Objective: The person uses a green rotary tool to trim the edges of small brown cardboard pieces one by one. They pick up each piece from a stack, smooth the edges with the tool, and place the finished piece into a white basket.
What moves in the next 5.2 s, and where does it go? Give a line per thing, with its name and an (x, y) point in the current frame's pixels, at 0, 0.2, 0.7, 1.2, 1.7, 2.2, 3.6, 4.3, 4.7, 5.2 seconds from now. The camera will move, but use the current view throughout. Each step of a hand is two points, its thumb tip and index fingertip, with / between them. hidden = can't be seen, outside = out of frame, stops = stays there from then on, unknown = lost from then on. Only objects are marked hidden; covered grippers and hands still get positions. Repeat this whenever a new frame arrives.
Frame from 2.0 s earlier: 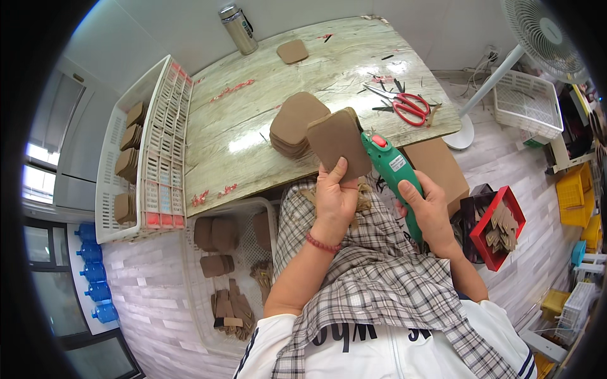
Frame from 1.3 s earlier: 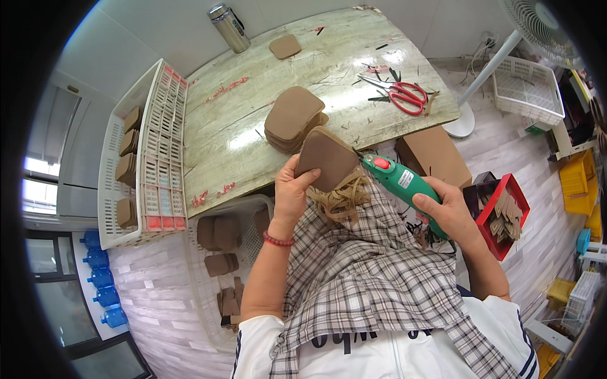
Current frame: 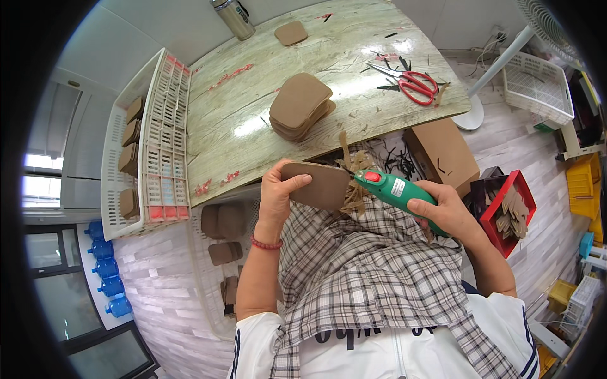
green electric trimming tool: (400, 193) (398, 196) (392, 197) (387, 178) (368, 185) (367, 179) (389, 171) (384, 162) (380, 160) (386, 157)
brown cardboard piece: (318, 186) (321, 188) (335, 200) (315, 185) (273, 162) (285, 157) (235, 142) stops
brown cardboard piece: (301, 99) (301, 99) (301, 99) (301, 99) (301, 99) (301, 99) (301, 99) (265, 105) (287, 113) (307, 122)
left hand: (308, 177)/(304, 168) (312, 178)/(311, 171) (332, 190)/(332, 184) (307, 185)/(304, 173) (288, 165)/(271, 152) (290, 159)/(286, 149) (296, 110)/(276, 94) (269, 114)/(260, 105) (288, 122)/(281, 111) (314, 131)/(302, 116)
right hand: (409, 203)/(404, 196) (407, 208)/(403, 200) (401, 210)/(398, 201) (393, 189)/(388, 185) (375, 202)/(375, 189) (373, 195)/(371, 186) (394, 185)/(394, 178) (388, 176)/(386, 168) (387, 172)/(382, 171) (394, 170)/(387, 168)

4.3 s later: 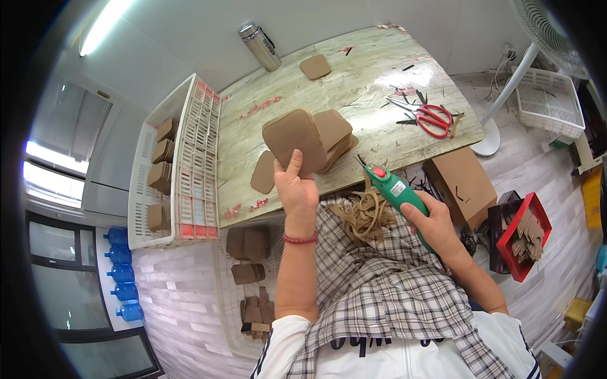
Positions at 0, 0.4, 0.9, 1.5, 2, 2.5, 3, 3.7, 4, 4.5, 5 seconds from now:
green electric trimming tool: (400, 194) (397, 193) (402, 190) (416, 189) (424, 214) (416, 215) (415, 221) (409, 229) (405, 229) (399, 211) (409, 208)
brown cardboard piece: (294, 141) (314, 149) (332, 157) (349, 178) (349, 196) (363, 214) (335, 215) (347, 227) (353, 235) (282, 187) (264, 176)
left hand: (298, 149)/(288, 140) (315, 158)/(308, 146) (338, 166)/(327, 152) (353, 190)/(345, 171) (342, 206)/(343, 184) (353, 221)/(357, 208) (327, 210)/(321, 201) (344, 221)/(343, 212) (351, 231)/(350, 221) (274, 186)/(270, 176) (313, 140)/(296, 124)
right hand: (404, 208)/(402, 200) (402, 204)/(399, 203) (408, 202)/(403, 200) (426, 197)/(419, 201) (431, 228)/(428, 215) (422, 228)/(420, 219) (425, 231)/(421, 228) (418, 241)/(415, 232) (413, 240)/(410, 232) (407, 220)/(405, 219) (415, 217)/(413, 216)

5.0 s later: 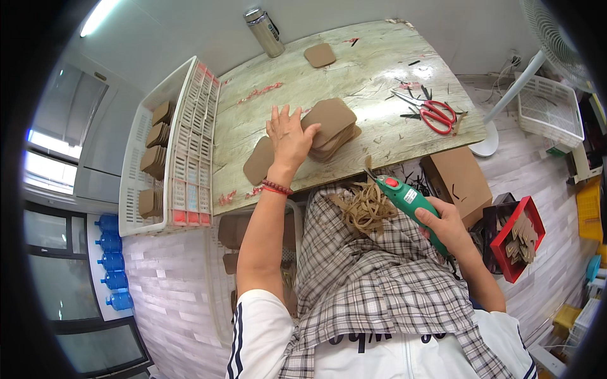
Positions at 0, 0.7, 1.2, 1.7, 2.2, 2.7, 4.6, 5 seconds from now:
green electric trimming tool: (411, 202) (406, 191) (403, 190) (417, 183) (425, 195) (420, 205) (402, 217) (409, 201)
brown cardboard piece: (329, 120) (302, 136) (329, 146) (351, 157) (353, 172) (361, 191) (359, 225) (279, 162)
left hand: (315, 128)/(298, 111) (305, 142)/(294, 130) (332, 156)/(320, 141) (356, 172)/(345, 153) (348, 183)/(346, 162) (355, 199)/(358, 178) (357, 221)/(363, 181) (263, 161)/(258, 150)
right hand: (417, 211)/(414, 210) (412, 205)/(409, 198) (408, 204)/(405, 196) (423, 192)/(415, 191) (435, 208)/(426, 203) (427, 223)/(429, 206) (409, 226)/(404, 221) (418, 211)/(413, 210)

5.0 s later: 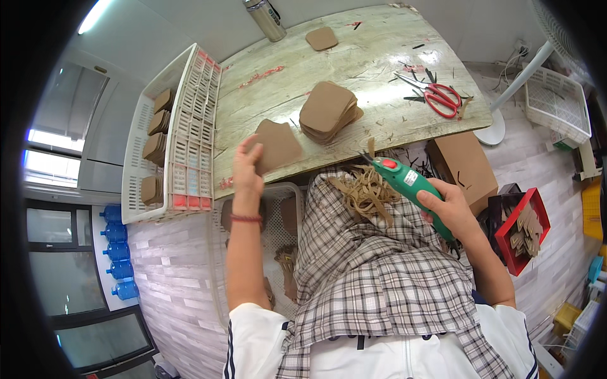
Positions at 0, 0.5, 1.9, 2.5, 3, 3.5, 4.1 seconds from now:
green electric trimming tool: (411, 184) (415, 186) (410, 171) (421, 160) (434, 183) (426, 190) (425, 197)
brown cardboard piece: (278, 146) (262, 147) stops
brown cardboard piece: (326, 106) (326, 106) (331, 119) (362, 140) (359, 158) (369, 179) (348, 184)
left hand: (263, 145)/(258, 135) (320, 116)/(300, 99) (334, 130)/(323, 115) (366, 152)/(356, 135) (351, 168)/(352, 144) (361, 186)/(364, 164) (340, 180)/(334, 169)
right hand: (419, 195)/(415, 194) (421, 198)/(418, 196) (417, 182)/(411, 183) (427, 170)/(420, 171) (444, 196)/(437, 192) (431, 209)/(433, 195) (435, 207)/(430, 206)

